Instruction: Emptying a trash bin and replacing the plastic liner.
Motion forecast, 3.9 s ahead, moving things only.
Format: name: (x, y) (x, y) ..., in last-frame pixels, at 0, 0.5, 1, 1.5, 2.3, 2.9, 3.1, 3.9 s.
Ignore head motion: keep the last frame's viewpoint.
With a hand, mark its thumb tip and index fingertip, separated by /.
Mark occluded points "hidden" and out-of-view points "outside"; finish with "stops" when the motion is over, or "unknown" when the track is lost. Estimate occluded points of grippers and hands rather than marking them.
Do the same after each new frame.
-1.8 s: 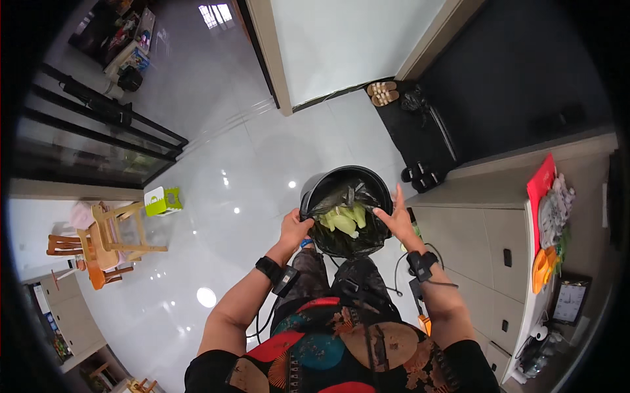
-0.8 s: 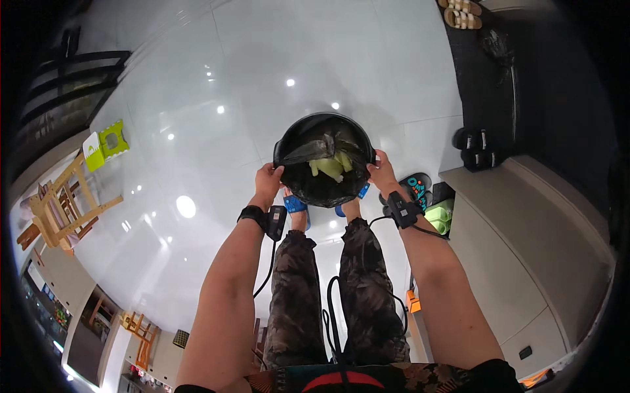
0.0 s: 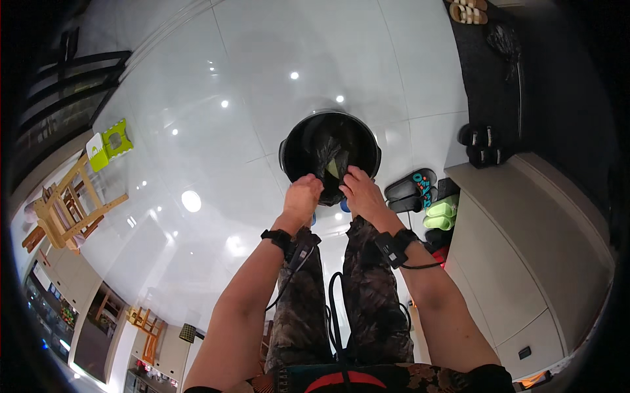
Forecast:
black bin liner with green vegetable scraps: (332, 160) (331, 162) (340, 162) (329, 149) (343, 170) (348, 195) (374, 204) (511, 256)
left hand: (319, 185)/(314, 186) (301, 163)/(294, 156) (296, 160)/(297, 161) (330, 177)/(331, 173) (332, 176)/(356, 192) (357, 256)/(351, 251) (375, 277)/(367, 268) (244, 293)/(246, 285)
right hand: (342, 187)/(348, 179) (375, 159)/(377, 158) (388, 162)/(387, 157) (340, 189)/(336, 182) (342, 209)/(342, 207) (376, 241)/(353, 252) (373, 246)/(356, 257) (525, 306)/(512, 313)

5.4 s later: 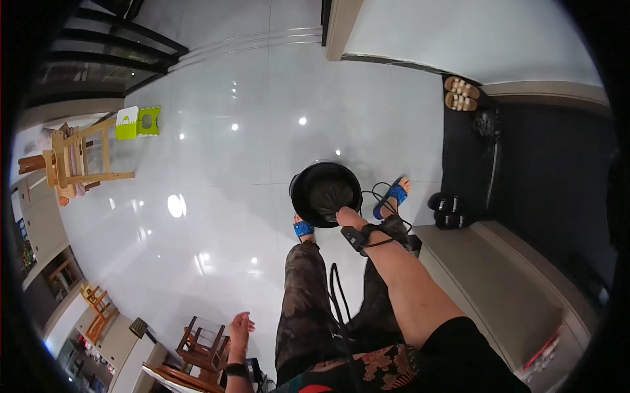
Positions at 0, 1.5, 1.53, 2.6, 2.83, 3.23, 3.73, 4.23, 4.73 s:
black bin liner with green vegetable scraps: (330, 197) hidden hidden (340, 189) (340, 189) (340, 189) (340, 189) (340, 189) hidden
black plastic trash bag with handles: (486, 124) (486, 124) (486, 124) (530, 136) (539, 148) (564, 147) (443, 269) (374, 338) (439, 297)
left hand: (245, 313)/(249, 312) (467, 189)/(456, 190) (467, 186)/(457, 186) (514, 180)/(502, 184) (520, 180)/(512, 174) (557, 186)/(563, 165) (416, 300)/(415, 283) (335, 360)/(328, 351) (386, 338)/(384, 317)
right hand: (336, 222)/(341, 222) (474, 176)/(473, 176) (474, 171)/(473, 171) (541, 157)/(533, 155) (550, 164)/(543, 165) (580, 190)/(570, 190) (523, 212)/(507, 208) (516, 238)/(510, 245) (553, 209)/(533, 206)

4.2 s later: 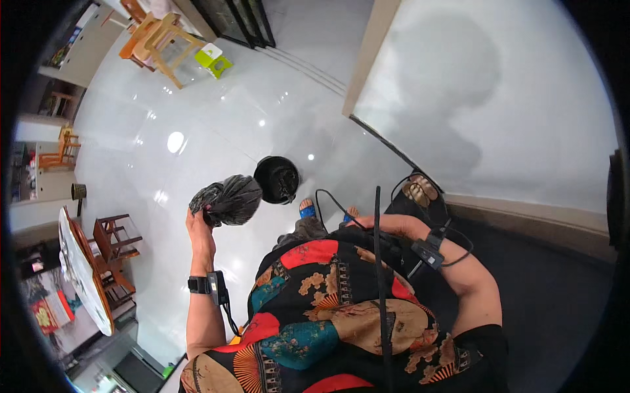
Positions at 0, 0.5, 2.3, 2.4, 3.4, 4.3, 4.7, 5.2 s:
black plastic trash bag with handles: (230, 199) (272, 180) (284, 187) (282, 195) (288, 178) (275, 172) (283, 152) (270, 170)
left hand: (203, 204)/(205, 197) (238, 166)/(245, 159) (195, 144)/(223, 171) (195, 150)/(225, 172) (269, 149)/(272, 142) (254, 152)/(254, 151) (239, 151)/(238, 154) (231, 166)/(234, 170)
right hand: (354, 226)/(352, 238) (402, 231)/(387, 226) (249, 161)/(254, 161) (250, 163)/(256, 163) (286, 98)/(291, 99) (311, 77)/(300, 75) (283, 116)/(278, 106) (266, 137)/(263, 136)

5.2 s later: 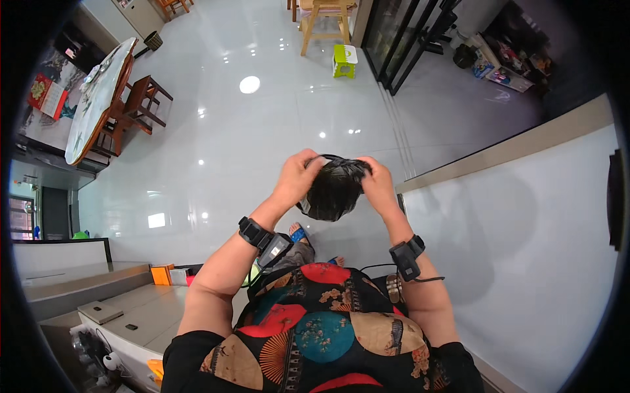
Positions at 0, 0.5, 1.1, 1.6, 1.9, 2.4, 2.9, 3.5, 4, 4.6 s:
black bin liner with green vegetable scraps: (313, 198) (313, 198) (313, 198) (313, 198) (313, 198) (313, 198) (308, 208) (313, 170) (282, 127) (252, 174)
black plastic trash bag with handles: (333, 189) (295, 183) (265, 167) (264, 189) (267, 198) (267, 199) (258, 215) (266, 199) (280, 183) (276, 168)
left hand: (321, 163)/(318, 168) (256, 167)/(262, 173) (216, 187)/(220, 187) (223, 223)/(225, 227) (231, 234)/(239, 233) (237, 223)/(237, 220) (233, 236)/(232, 235) (239, 215)/(240, 211) (244, 186)/(247, 182) (267, 165)/(283, 163)
right hand: (358, 169)/(355, 165) (342, 157)/(341, 163) (325, 125)/(321, 124) (302, 135)/(299, 132) (299, 161)/(297, 158) (321, 188)/(325, 194) (315, 225)/(317, 227) (345, 191)/(348, 194) (334, 145)/(346, 156) (281, 196)/(286, 203)

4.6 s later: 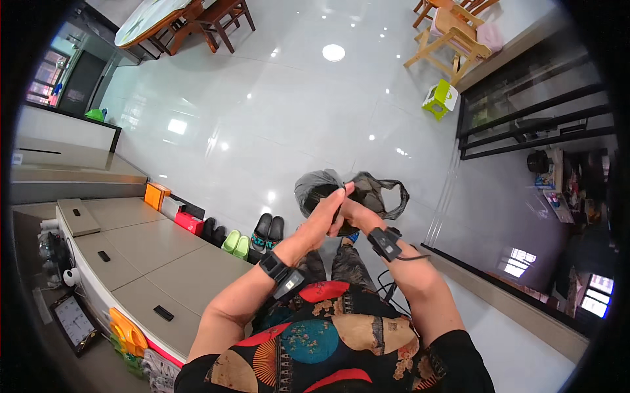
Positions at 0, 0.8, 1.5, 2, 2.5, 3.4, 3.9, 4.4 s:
black plastic trash bag with handles: (340, 192) (312, 195) (350, 183) (365, 206) (390, 227) (377, 212) (385, 225) (388, 236)
left hand: (335, 187)/(347, 187) (263, 175)/(286, 174) (295, 166)/(307, 158) (353, 188)/(344, 186) (392, 189)/(396, 140) (391, 148)/(393, 171) (396, 167)/(406, 176) (407, 161)/(415, 171)
right hand: (323, 211)/(323, 220) (372, 172)/(366, 176) (326, 189)/(333, 181) (373, 168)/(364, 169) (387, 172)/(379, 175) (410, 177)/(405, 165) (424, 187)/(418, 179) (439, 191)/(433, 181)

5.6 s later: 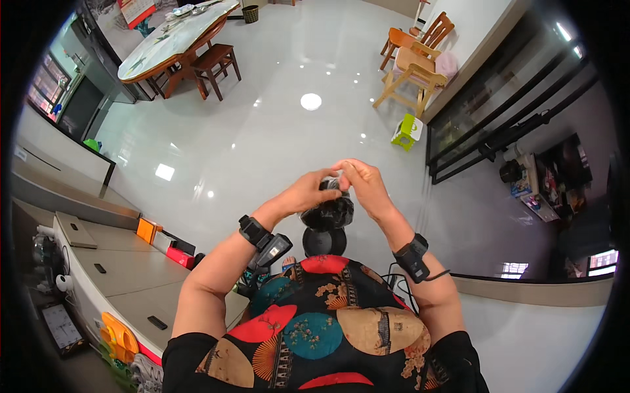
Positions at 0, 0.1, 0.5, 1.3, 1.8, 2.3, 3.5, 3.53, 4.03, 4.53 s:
black plastic trash bag with handles: (328, 209) (328, 213) (309, 224) (333, 194) (325, 213) (327, 215) (359, 275) (363, 285) (344, 342) (338, 371)
left hand: (336, 182)/(331, 184) (342, 184)/(337, 194) (310, 158)/(313, 170) (314, 203)/(319, 208) (319, 190)/(330, 175) (324, 176)/(331, 177) (350, 264)/(351, 265) (347, 267)/(349, 267) (305, 209)/(305, 212) (285, 198)/(287, 199)
right hand: (351, 163)/(341, 167) (343, 160)/(332, 165) (316, 211)/(314, 198) (337, 174)/(330, 172) (330, 184)/(322, 182) (340, 177)/(336, 171) (357, 300)/(354, 295) (354, 303)/(351, 299) (341, 351)/(337, 349) (340, 386)/(338, 383)

